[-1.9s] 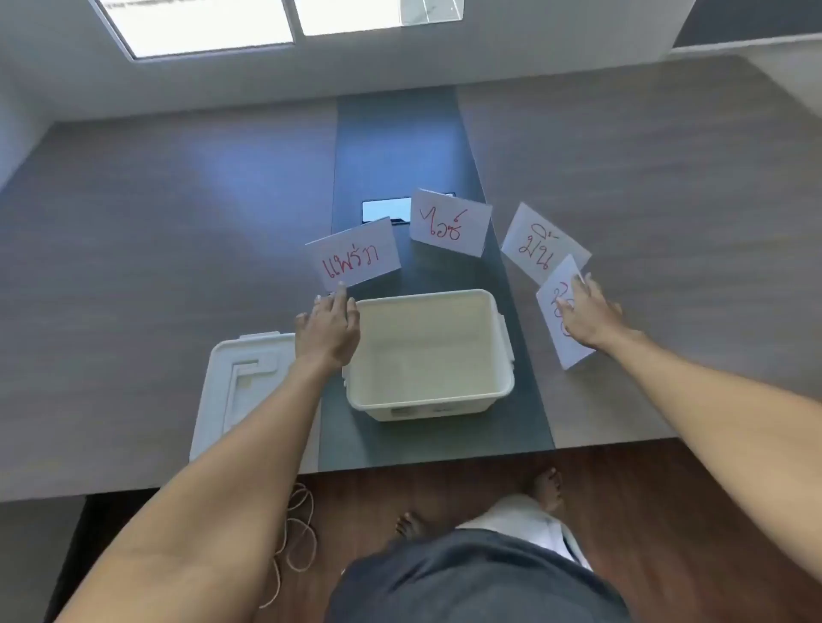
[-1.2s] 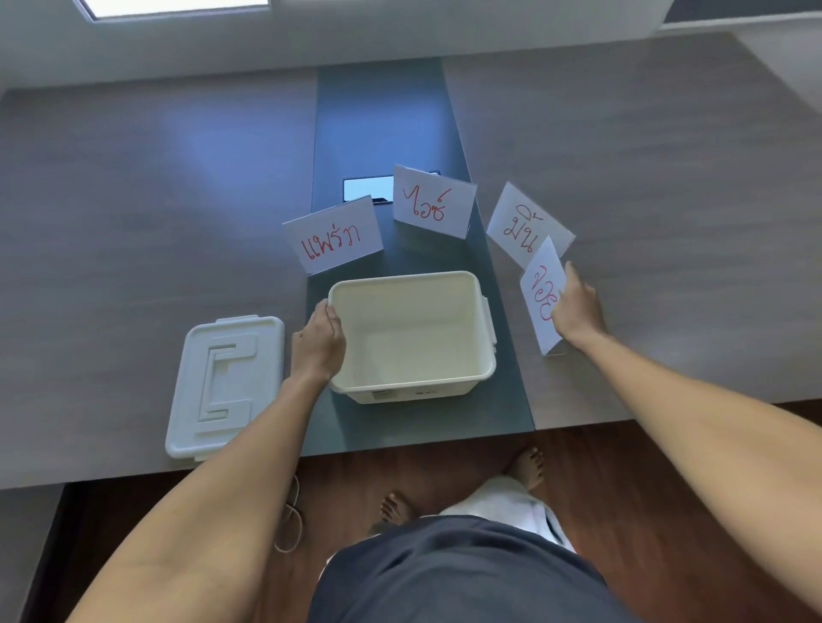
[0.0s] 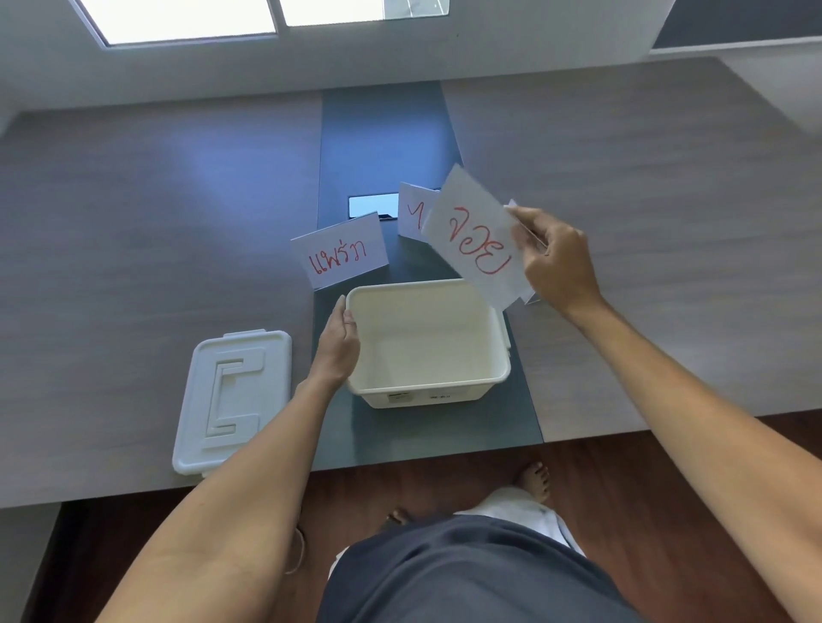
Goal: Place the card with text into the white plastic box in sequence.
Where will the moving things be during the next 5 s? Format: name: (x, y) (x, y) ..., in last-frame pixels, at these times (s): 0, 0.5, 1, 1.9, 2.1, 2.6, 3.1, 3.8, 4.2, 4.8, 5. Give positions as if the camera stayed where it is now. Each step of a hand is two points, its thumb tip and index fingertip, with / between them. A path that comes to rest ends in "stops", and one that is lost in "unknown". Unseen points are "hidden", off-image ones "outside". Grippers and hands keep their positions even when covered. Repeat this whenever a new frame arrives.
white card with red text จอย: (475, 238) (438, 304) (426, 372) (434, 386) (434, 386) (434, 386) (434, 386) (434, 386) hidden hidden hidden
white card with red text มิ้น: (523, 237) (523, 237) (523, 237) (523, 237) (523, 237) (522, 242) (518, 204) (433, 298) (430, 360) (432, 381) (432, 381)
right hand: (519, 228)/(509, 208) (462, 281)/(446, 270) (448, 357)/(431, 351) (508, 243)/(500, 244) (528, 252)/(540, 230) (547, 270)/(542, 253) (558, 231)/(550, 215) (497, 297)/(471, 281) (476, 344)/(454, 339) (455, 341)/(442, 341) (456, 273)/(443, 265)

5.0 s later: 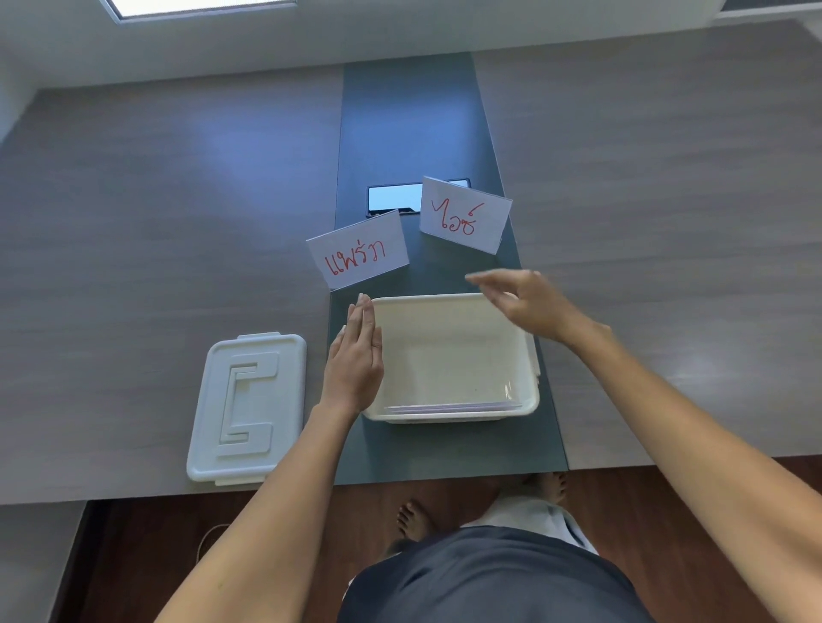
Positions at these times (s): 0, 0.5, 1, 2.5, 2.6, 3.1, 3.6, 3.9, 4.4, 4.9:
white card with red text ไอซ์: (464, 214) (464, 214) (457, 217) (460, 334) (458, 363) (445, 398) (452, 401) stops
right hand: (483, 291)/(469, 279) (467, 219)/(470, 179) (496, 212)/(483, 200) (512, 315)/(488, 308) (507, 338)/(482, 330) (491, 388)/(469, 386) (457, 331)/(449, 299) (441, 282)/(441, 250) (391, 238)/(387, 208) (393, 229)/(378, 224)

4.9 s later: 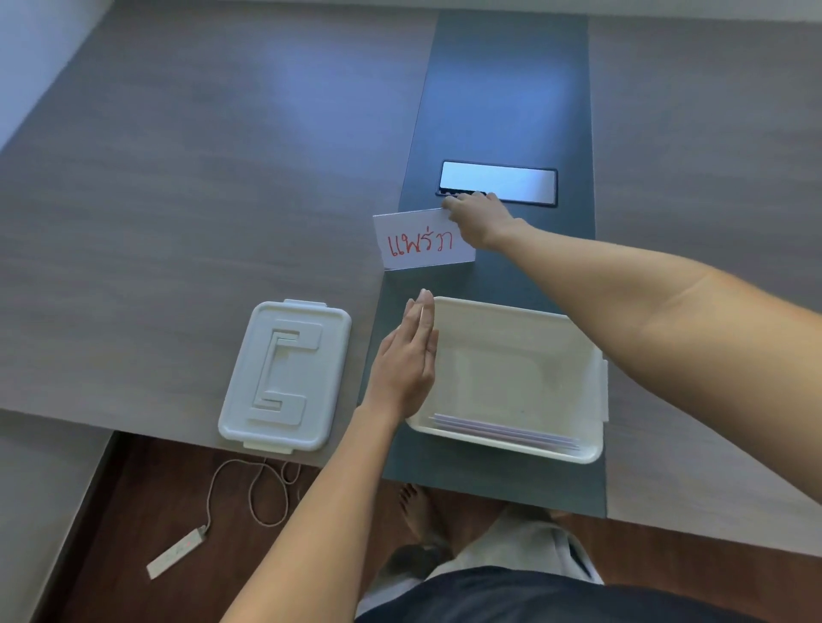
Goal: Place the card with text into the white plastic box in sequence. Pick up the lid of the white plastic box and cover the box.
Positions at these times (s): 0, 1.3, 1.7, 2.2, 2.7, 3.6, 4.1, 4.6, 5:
white card with red text แพร่วา: (423, 239) (550, 291) (524, 387) (496, 421) (503, 427) stops
white plastic lid with handle: (285, 375) (285, 375) (285, 375) (285, 375) (285, 375) (285, 375) (285, 375) (289, 380) (285, 345)
left hand: (432, 331)/(427, 292) (436, 332)/(431, 295) (436, 330)/(432, 293) (435, 331)/(432, 293) (437, 332)/(433, 294) (305, 367)/(279, 337) (257, 436)/(212, 433) (254, 422)/(234, 445) (216, 405)/(223, 403)
right hand: (468, 219)/(451, 209) (623, 295)/(607, 289) (582, 385)/(565, 375) (545, 421)/(526, 413) (547, 361)/(537, 334) (389, 284)/(391, 250) (293, 331)/(287, 299) (287, 331)/(316, 297) (281, 280)/(318, 283)

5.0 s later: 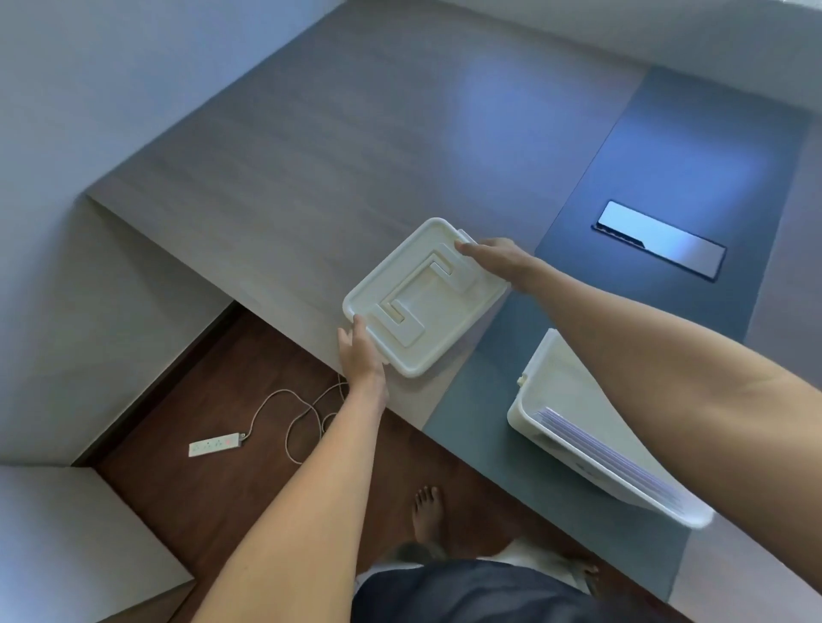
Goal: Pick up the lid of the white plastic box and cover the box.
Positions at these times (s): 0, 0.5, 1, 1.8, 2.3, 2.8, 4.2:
white plastic lid with handle: (426, 297) (531, 267) (658, 343) (630, 412) (633, 408) (629, 406) (651, 333)
white plastic box: (604, 430) (604, 430) (604, 430) (604, 430) (604, 430) (612, 425) (632, 357)
left hand: (361, 319)/(357, 322) (456, 253)/(445, 254) (561, 289)/(550, 266) (545, 341)/(544, 320) (554, 333)/(550, 349) (564, 347)/(551, 328) (573, 255)/(573, 285)
right hand: (456, 239)/(469, 258) (625, 233)/(621, 250) (775, 368)/(764, 379) (745, 469)/(732, 470) (746, 448)/(709, 454) (732, 450)/(721, 450) (763, 360)/(752, 361)

